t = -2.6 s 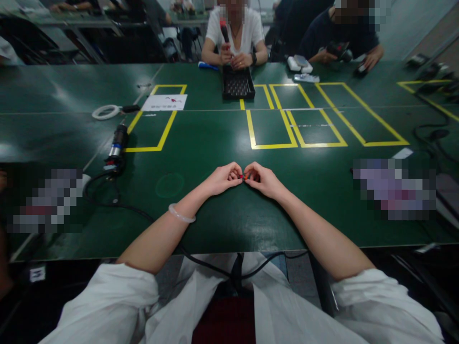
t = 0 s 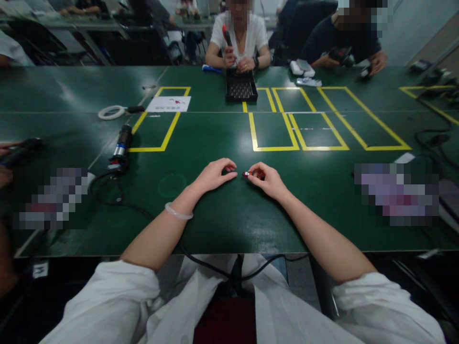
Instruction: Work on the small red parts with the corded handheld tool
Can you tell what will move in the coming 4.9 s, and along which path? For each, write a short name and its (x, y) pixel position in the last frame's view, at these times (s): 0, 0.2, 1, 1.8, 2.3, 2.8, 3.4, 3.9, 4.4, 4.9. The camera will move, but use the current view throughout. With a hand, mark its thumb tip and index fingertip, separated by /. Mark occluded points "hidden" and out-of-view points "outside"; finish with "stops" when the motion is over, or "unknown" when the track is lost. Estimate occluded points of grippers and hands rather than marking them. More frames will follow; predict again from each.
black and blue corded electric screwdriver: (121, 149) (121, 149) (130, 150) (245, 159) (244, 159) (244, 159) (231, 156) (152, 150) (124, 151) (128, 148)
small red part with metal tip: (246, 174) (246, 175) (243, 177) (247, 174) (244, 176) (244, 177) (223, 176) (147, 168) (123, 167) (177, 169)
left hand: (235, 174)/(235, 169) (204, 155)/(200, 149) (151, 166)/(132, 162) (241, 183)/(238, 164) (242, 183)/(239, 165) (247, 181)/(239, 164) (229, 177)/(223, 158) (154, 168)/(140, 156) (128, 167)/(110, 161) (133, 153)/(123, 154)

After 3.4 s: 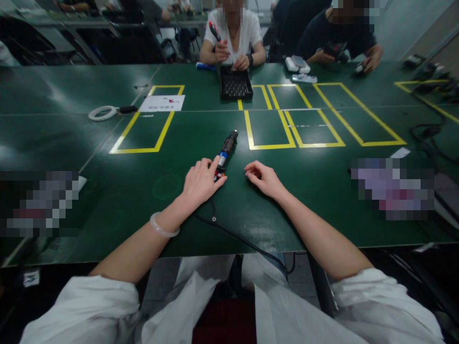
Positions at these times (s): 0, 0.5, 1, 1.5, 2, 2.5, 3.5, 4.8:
black and blue corded electric screwdriver: (224, 156) (140, 152) (111, 153) stops
small red part with metal tip: (219, 176) (140, 170) (115, 170) (171, 170) (233, 171) (239, 177) stops
left hand: (225, 177)/(218, 158) (147, 169)/(132, 158) (120, 169)/(100, 164) (125, 155)/(114, 156) (237, 170)/(238, 157) (238, 171)/(238, 177) (240, 179)/(238, 178) (240, 186)/(237, 176)
right hand: (248, 175)/(245, 173) (246, 177)/(244, 177) (246, 178)/(243, 178) (245, 178)/(242, 178) (242, 180)/(240, 175) stops

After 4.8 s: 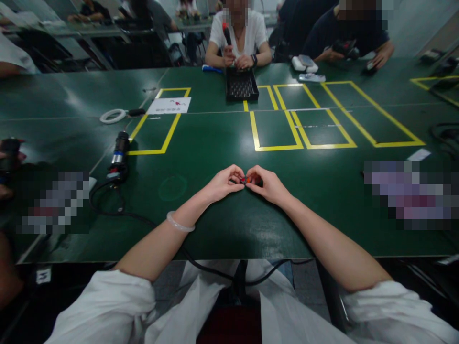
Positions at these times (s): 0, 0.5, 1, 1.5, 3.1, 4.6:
black and blue corded electric screwdriver: (119, 156) (119, 156) (119, 156) (119, 156) (133, 155) (255, 155)
left hand: (246, 188)/(243, 178) (245, 184)/(244, 178) (242, 184)/(244, 179) (242, 185)/(244, 179) (148, 175)/(135, 165) (253, 183)/(249, 161)
right hand: (248, 185)/(247, 180) (249, 184)/(248, 180) (248, 185)/(247, 181) (248, 186)/(248, 183) (248, 183)/(248, 180) (251, 177)/(253, 180)

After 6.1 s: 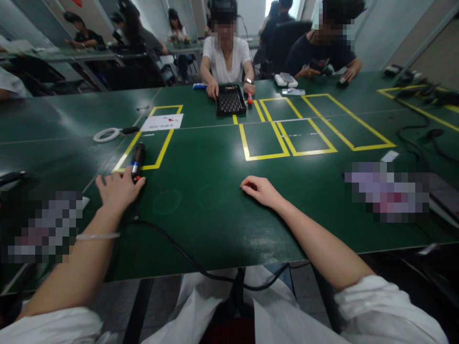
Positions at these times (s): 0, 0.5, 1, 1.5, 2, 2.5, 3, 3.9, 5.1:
small red part with metal tip: (138, 179) (183, 179) (236, 180) (238, 190) stops
left hand: (145, 178)/(130, 171) (137, 175)/(129, 178) (236, 180)/(239, 169) (237, 186)/(240, 177) (239, 189)/(239, 187) (240, 192)/(239, 188) stops

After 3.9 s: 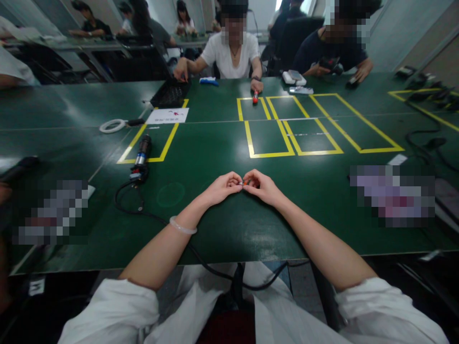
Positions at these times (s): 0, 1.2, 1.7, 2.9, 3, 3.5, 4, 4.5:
black and blue corded electric screwdriver: (141, 159) (141, 159) (141, 159) (147, 159) (155, 159) (232, 163) (242, 166) (241, 166)
left hand: (244, 189)/(242, 184) (243, 191)/(240, 183) (244, 189)/(240, 183) (157, 176)/(147, 171) (167, 177)/(156, 171) (233, 187)/(228, 170) (240, 190)/(237, 172) (240, 189)/(237, 171)

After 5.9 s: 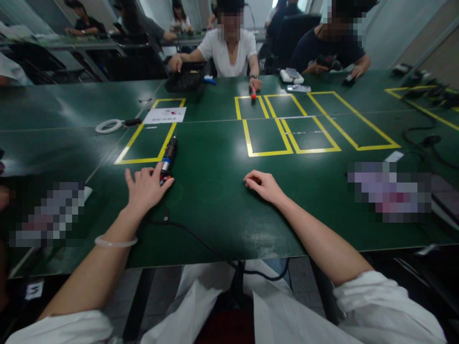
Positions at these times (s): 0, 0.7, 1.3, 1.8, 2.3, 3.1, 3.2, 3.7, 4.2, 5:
black and blue corded electric screwdriver: (167, 161) (141, 159) stops
small red part with metal tip: (166, 179) (151, 171) (138, 164) (240, 176) (242, 183) stops
left hand: (171, 179)/(161, 164) (147, 174)/(134, 168) (145, 165)/(135, 164) (242, 177)/(241, 175) (243, 179)/(241, 181) (244, 188)/(241, 182) (244, 188)/(240, 183) (244, 187)/(241, 182) (243, 189)/(240, 183) (227, 180)/(227, 174)

